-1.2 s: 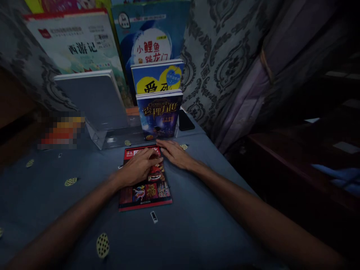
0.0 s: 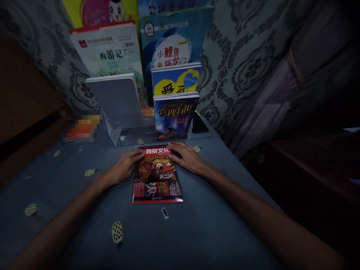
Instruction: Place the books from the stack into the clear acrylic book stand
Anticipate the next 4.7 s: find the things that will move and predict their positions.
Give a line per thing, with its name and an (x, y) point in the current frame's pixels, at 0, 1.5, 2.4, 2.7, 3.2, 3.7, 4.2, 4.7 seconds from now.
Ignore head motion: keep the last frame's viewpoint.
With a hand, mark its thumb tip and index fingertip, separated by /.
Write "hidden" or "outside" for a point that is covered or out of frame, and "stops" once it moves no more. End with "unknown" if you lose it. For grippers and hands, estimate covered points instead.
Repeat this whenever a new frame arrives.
red folk culture book with mask cover: (156, 173) (153, 175) (156, 166) (154, 158) (157, 175) (152, 192) stops
left hand: (135, 161)/(147, 154) (137, 179)/(141, 168) (141, 160)/(140, 154) (134, 150)/(136, 146) (133, 165)/(141, 160) (128, 189)/(138, 179) (155, 187)/(156, 175) (175, 188)/(165, 182)
right hand: (168, 154)/(165, 147) (168, 202)/(160, 192) (170, 184)/(173, 152) (167, 176)/(160, 175) (175, 162)/(162, 161) (170, 170)/(160, 171) (174, 171)/(165, 158) (174, 173)/(166, 146)

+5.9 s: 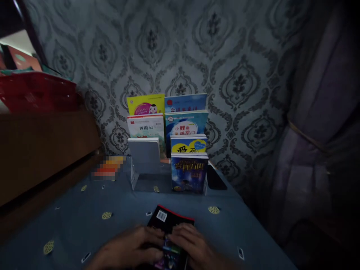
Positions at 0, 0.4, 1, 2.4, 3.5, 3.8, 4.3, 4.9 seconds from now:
red folk culture book with mask cover: (168, 240) (160, 204) (147, 181) (146, 149) (146, 154) stops
left hand: (163, 253)/(172, 252) (129, 189)/(149, 193) unknown
right hand: (183, 246)/(164, 237) (169, 204)/(164, 203) (153, 178)/(152, 172) (157, 152)/(156, 152) (160, 160)/(158, 163) (157, 154)/(158, 140) (157, 151)/(159, 136) (157, 153)/(158, 143)

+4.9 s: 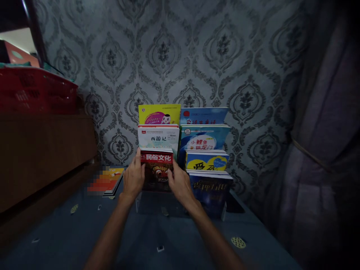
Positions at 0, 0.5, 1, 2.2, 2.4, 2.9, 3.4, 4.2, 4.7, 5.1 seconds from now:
orange and yellow paperback: (106, 180) (106, 180) (106, 180) (104, 181) (104, 182) (105, 182) (103, 199) (102, 208) (97, 235) outside
left hand: (142, 164)/(139, 147) (143, 163)/(139, 147) (144, 163)/(139, 147) (114, 189)/(109, 187) (114, 187)/(108, 187) (110, 185)/(111, 185) (108, 206)/(108, 209) (108, 193)/(108, 186) (107, 210)/(107, 202) (119, 232)/(117, 223)
right hand: (170, 169)/(169, 157) (169, 170)/(169, 159) (169, 169)/(167, 157) (169, 166)/(170, 151) (169, 166)/(170, 151) (170, 165)/(169, 150) (170, 164)/(168, 150) outside outside outside/(130, 263)

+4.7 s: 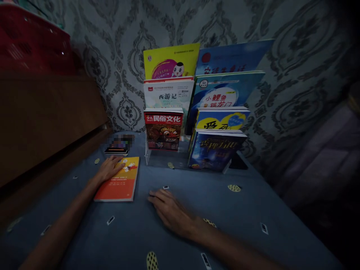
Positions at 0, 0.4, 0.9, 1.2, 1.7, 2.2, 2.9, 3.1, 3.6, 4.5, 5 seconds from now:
orange and yellow paperback: (119, 178) (129, 199) (148, 232) (147, 232) (153, 230) (168, 209) (169, 208) (169, 208) (168, 209) (167, 207) (171, 204)
left hand: (124, 163)/(123, 158) (134, 176)/(133, 171) (151, 183)/(148, 187) (149, 183)/(149, 186) (150, 180)/(154, 181) (162, 176)/(164, 172) (188, 259)/(189, 213) (188, 255)/(188, 215) (187, 257)/(185, 219) (177, 213)/(178, 192) (187, 202)/(188, 190)
right hand: (156, 205)/(146, 200) (153, 204)/(144, 193) (154, 212)/(145, 200) (167, 212)/(162, 193) (168, 237)/(165, 202) (173, 191)/(171, 176) (176, 188)/(169, 177) (180, 194)/(172, 183) (190, 238)/(179, 212) (189, 248)/(180, 217) outside/(163, 238)

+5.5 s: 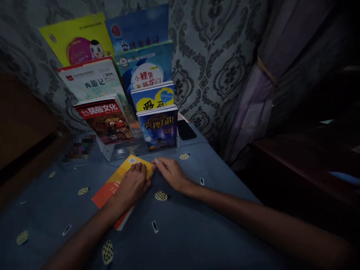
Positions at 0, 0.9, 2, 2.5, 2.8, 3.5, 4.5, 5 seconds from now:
left hand: (148, 176)/(146, 171) (146, 172)/(145, 172) (148, 174)/(146, 169) (144, 175)/(145, 170) (138, 177)/(137, 168) (140, 210)/(144, 190) (138, 207)/(143, 194) (133, 202)/(141, 190)
right hand: (154, 159)/(152, 169) (161, 155)/(154, 154) (160, 158)/(153, 156) (151, 176)/(151, 173) (143, 166)/(142, 163) (140, 168)/(136, 165) (147, 194)/(140, 193) (147, 219)/(142, 211)

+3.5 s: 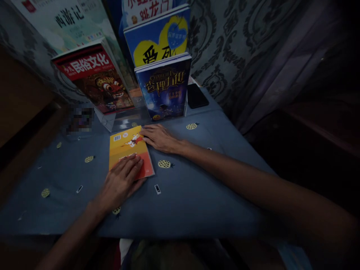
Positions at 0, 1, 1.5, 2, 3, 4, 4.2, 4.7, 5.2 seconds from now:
orange and yellow paperback: (130, 154) (129, 153) (129, 156) (135, 157) (153, 155) stops
left hand: (143, 176)/(147, 158) (142, 173)/(147, 162) (136, 169)/(144, 158) (126, 145)/(124, 137) (141, 142)/(141, 136) (141, 143)/(143, 133) (141, 142)/(146, 132) (155, 136)/(161, 126) (158, 134)/(164, 125)
right hand: (143, 139)/(138, 136) (150, 163)/(143, 161) (150, 184)/(146, 177) (159, 173)/(153, 171) (145, 143)/(138, 134) (161, 130)/(154, 126) (163, 124)/(157, 118) (165, 121)/(160, 113) (167, 119)/(162, 115)

